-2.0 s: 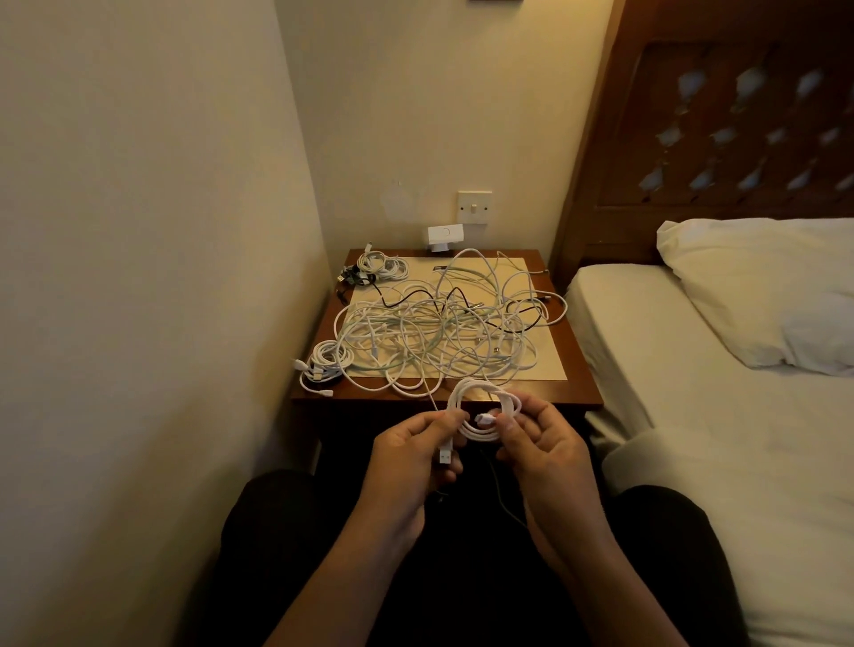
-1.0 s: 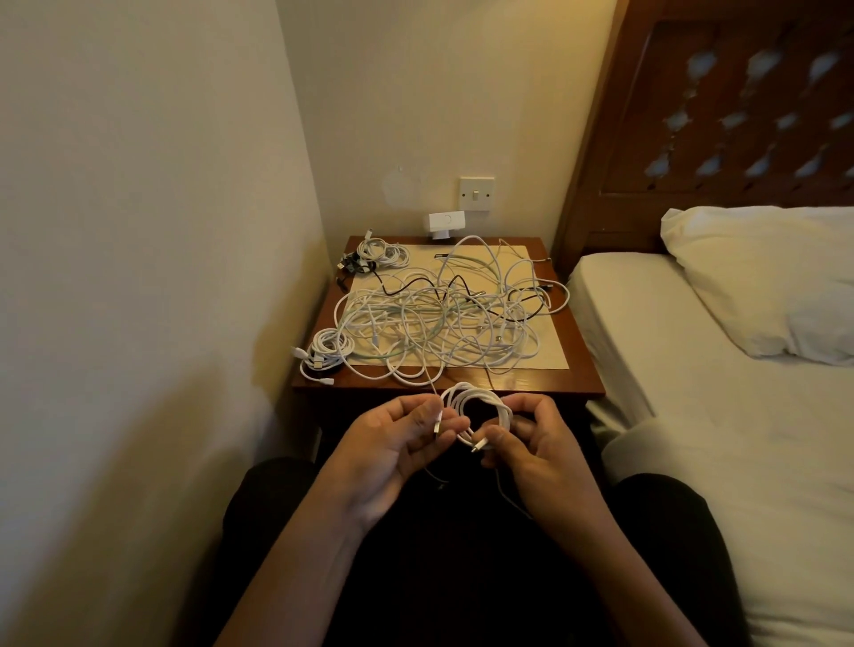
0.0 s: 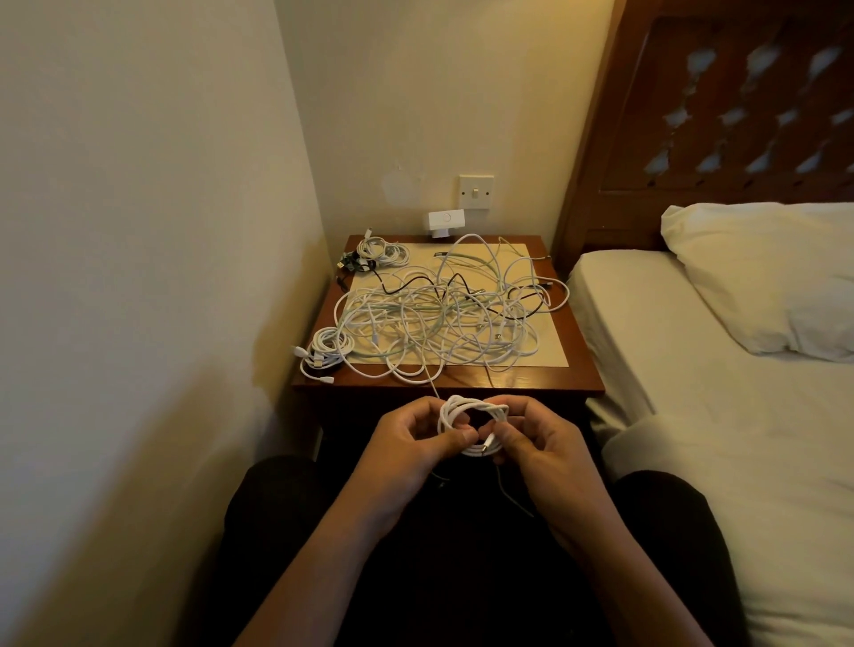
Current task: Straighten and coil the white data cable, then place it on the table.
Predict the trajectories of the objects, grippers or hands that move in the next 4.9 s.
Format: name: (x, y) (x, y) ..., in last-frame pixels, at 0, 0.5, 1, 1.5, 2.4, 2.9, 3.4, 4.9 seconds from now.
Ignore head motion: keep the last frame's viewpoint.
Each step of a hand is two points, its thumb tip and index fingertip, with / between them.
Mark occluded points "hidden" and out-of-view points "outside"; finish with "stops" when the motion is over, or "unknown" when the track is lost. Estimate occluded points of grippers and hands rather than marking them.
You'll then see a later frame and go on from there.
white data cable: (472, 424) (477, 430) (473, 436) (460, 429) (469, 430) (475, 438) (471, 419) (440, 350)
left hand: (475, 434)/(472, 421) (465, 422)/(468, 437) (472, 422)/(467, 408) (455, 406)/(449, 387) (453, 433)/(455, 418) (476, 440)/(453, 413) (464, 410)/(470, 411) (433, 355)/(424, 340)
right hand: (495, 425)/(482, 407) (501, 409)/(487, 401) (487, 402)/(468, 388) (474, 422)/(467, 404) (494, 422)/(484, 410) (495, 426)/(495, 412) (479, 429)/(475, 414) (459, 349)/(457, 337)

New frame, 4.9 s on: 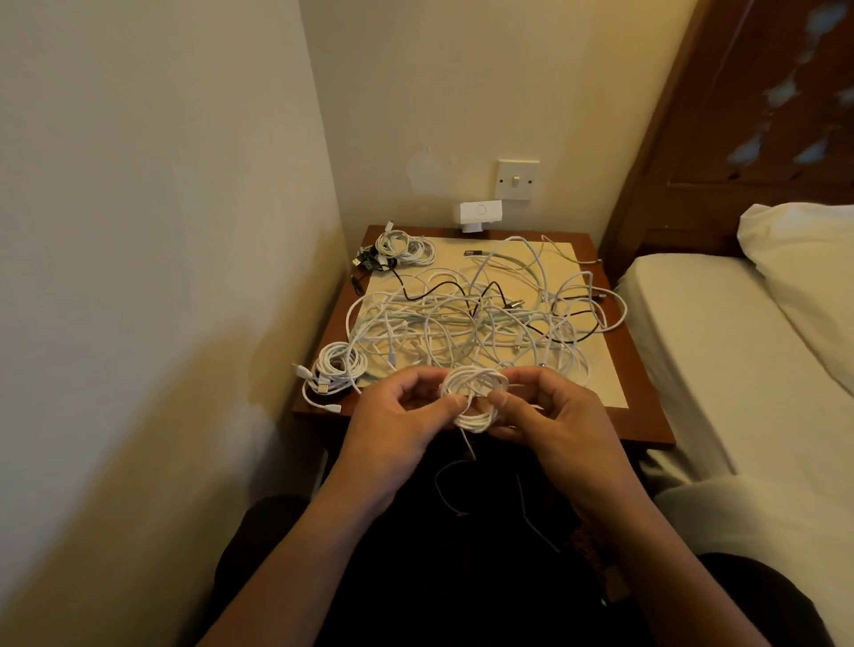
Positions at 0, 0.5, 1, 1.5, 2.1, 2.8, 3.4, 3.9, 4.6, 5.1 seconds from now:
white data cable: (474, 396) (372, 238) (429, 247) (429, 254) stops
white data cable: hidden hidden (493, 251) (505, 227) outside outside (788, 68) (661, 250) (669, 339) (606, 397)
left hand: (464, 399)/(452, 375) (368, 252)/(362, 243) (430, 248)/(421, 238) (446, 228)/(447, 218) (496, 72)/(482, 96) outside (732, 37)/(689, 33) (528, 157)/(530, 180) (495, 296)/(497, 362) (251, 268)/(280, 281)
right hand: (498, 394)/(495, 377) (515, 245)/(506, 226) (497, 232)/(490, 221) (510, 221)/(504, 220) outside outside (803, 97)/(707, 172) (728, 255)/(684, 224) (666, 338)/(649, 361) (698, 433)/(682, 449)

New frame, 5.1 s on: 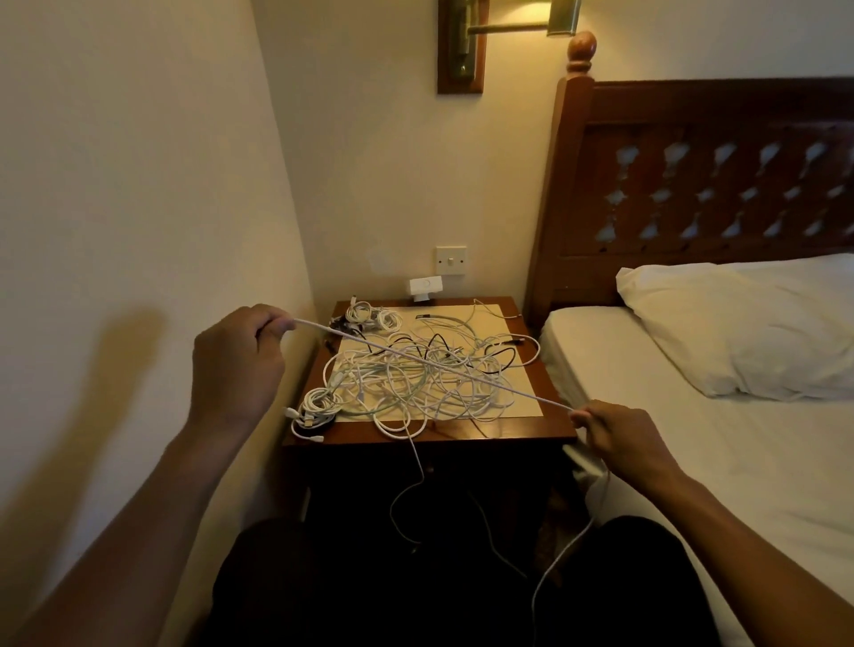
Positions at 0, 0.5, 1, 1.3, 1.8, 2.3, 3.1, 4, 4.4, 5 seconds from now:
white data cable: (500, 387) (478, 435) (525, 485) (430, 420) (433, 415) (409, 412) (366, 398) (383, 368) (414, 388) (398, 429)
left hand: (278, 319)/(294, 327) (418, 384)/(433, 394) (428, 421)/(436, 449) (374, 348)/(395, 329) (418, 418)/(443, 445) (410, 353)/(423, 342) (340, 375)/(356, 391) (355, 337)/(374, 353) (385, 343)/(414, 352) (395, 411)/(433, 430)
right hand: (576, 416)/(567, 429) (520, 432)/(502, 411) (469, 385)/(460, 380) (444, 458)/(429, 466) (454, 389)/(449, 389) (412, 488)/(406, 509) (513, 438)/(506, 451) (504, 470)/(496, 416) (436, 421)/(425, 435) (430, 382)/(424, 384)

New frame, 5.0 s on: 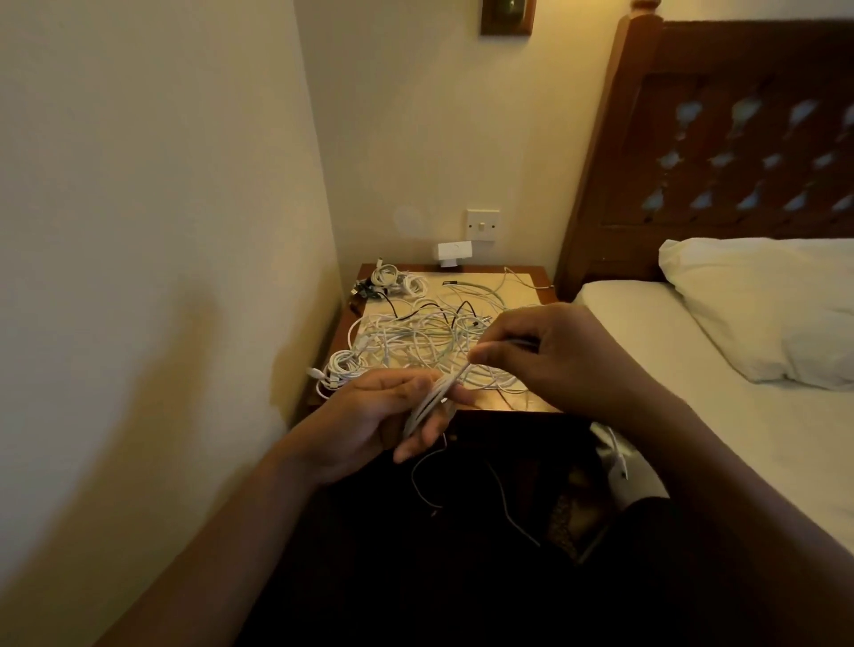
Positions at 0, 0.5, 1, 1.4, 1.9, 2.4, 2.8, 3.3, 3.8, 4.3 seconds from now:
white data cable: (434, 398) (405, 304) (453, 389) (461, 385) (469, 402) (465, 411) (423, 395) (478, 388) (485, 396) (471, 410)
left hand: (431, 378)/(471, 400) (399, 265)/(421, 261) (448, 384)/(452, 415) (444, 349)/(459, 372) (455, 368)/(479, 384) (458, 373)/(468, 375) (412, 363)/(419, 369) (453, 387)/(461, 385) (468, 403)/(472, 408) (460, 425)/(467, 424)
right hand: (471, 350)/(464, 351) (439, 442)/(419, 437) (508, 352)/(496, 350) (496, 389)/(485, 381) (497, 383)/(490, 374) (470, 400)/(452, 395) (499, 422)/(489, 422) (498, 397)/(502, 388) (512, 402)/(496, 392) (497, 403)/(481, 382)

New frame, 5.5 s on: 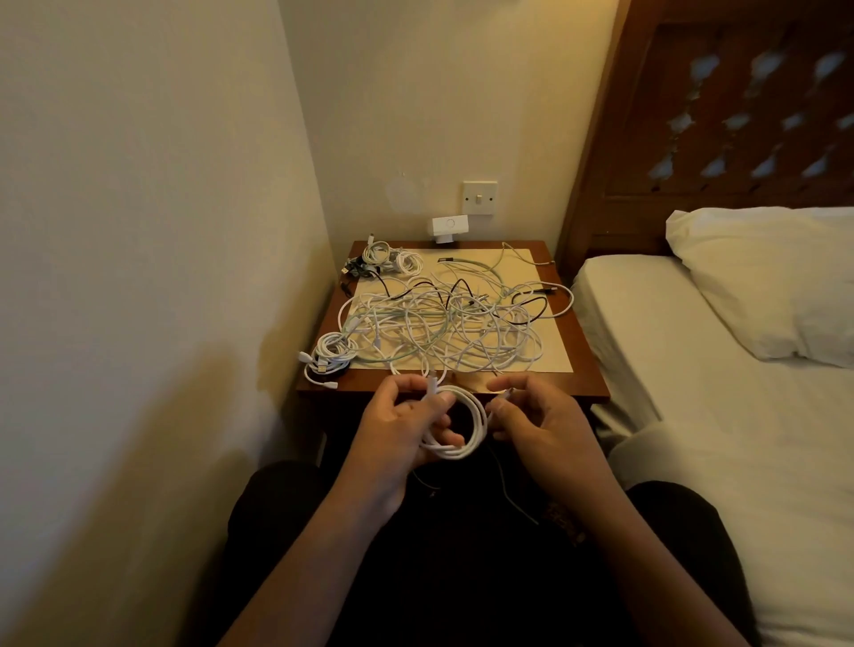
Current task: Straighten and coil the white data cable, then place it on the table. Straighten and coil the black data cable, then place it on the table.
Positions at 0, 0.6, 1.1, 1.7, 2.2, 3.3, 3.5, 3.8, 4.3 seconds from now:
white data cable: (454, 422) (455, 449) (454, 438) (461, 426) (469, 427) (454, 373) (405, 308) (344, 267) (327, 272)
black data cable: (459, 282) (459, 282) (459, 282) (459, 282) (459, 282) (459, 282) (459, 282) (459, 282) (418, 278)
left hand: (449, 397)/(439, 385) (462, 407)/(463, 421) (434, 386)/(469, 399) (444, 400)/(463, 388) (460, 417)/(462, 417) (439, 372)/(437, 360) (393, 303)/(391, 294) (334, 265)/(335, 265) (317, 273)/(317, 270)
right hand: (495, 403)/(488, 388) (492, 390)/(500, 367) (461, 424)/(463, 397) (472, 411)/(487, 387) (479, 408)/(474, 394) (476, 364)/(471, 350) (480, 301)/(474, 293) (416, 256)/(412, 250) (381, 260)/(383, 265)

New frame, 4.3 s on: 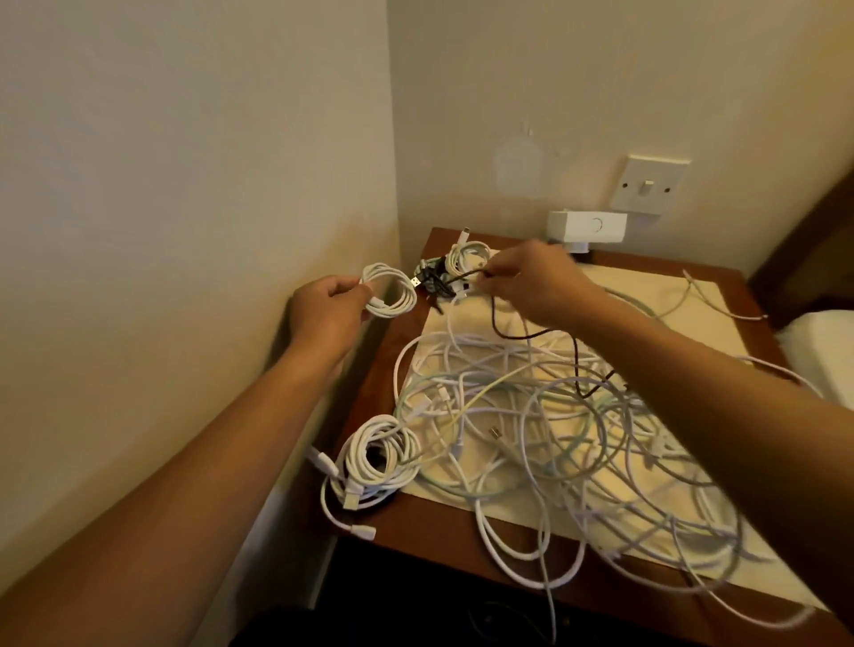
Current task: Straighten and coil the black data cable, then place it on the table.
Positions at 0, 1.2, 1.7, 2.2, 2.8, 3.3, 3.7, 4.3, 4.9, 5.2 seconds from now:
white data cable: (387, 289) (425, 310) stops
left hand: (371, 285)/(372, 283) outside (818, 351)/(786, 317) outside/(850, 324) unknown

